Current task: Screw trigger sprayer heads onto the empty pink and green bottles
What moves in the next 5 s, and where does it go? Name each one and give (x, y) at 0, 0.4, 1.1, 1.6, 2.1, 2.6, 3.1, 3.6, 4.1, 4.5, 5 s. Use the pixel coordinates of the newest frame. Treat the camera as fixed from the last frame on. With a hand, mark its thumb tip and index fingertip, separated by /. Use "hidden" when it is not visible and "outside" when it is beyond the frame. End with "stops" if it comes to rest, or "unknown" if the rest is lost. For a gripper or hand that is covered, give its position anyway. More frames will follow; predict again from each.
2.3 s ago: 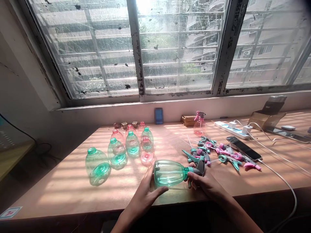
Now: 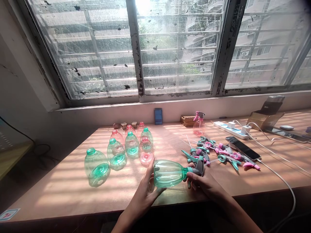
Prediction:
left hand: (166, 186)/(154, 157) (168, 188)/(156, 157) (167, 188)/(155, 158) (167, 188)/(155, 159) (167, 188)/(154, 158) (166, 188)/(155, 159) (167, 189)/(155, 159) (167, 188)/(155, 157) (168, 189)/(155, 158) (167, 190)/(156, 159) (166, 189)/(158, 161)
right hand: (187, 172)/(187, 170) (188, 172)/(188, 169) (188, 170)/(188, 169) (188, 171)/(188, 169) (187, 171)/(188, 169) (187, 172)/(188, 169) (188, 171)/(188, 169) (188, 169)/(188, 168) (189, 169)/(189, 169) (189, 167)/(190, 169) (190, 166)/(192, 170)

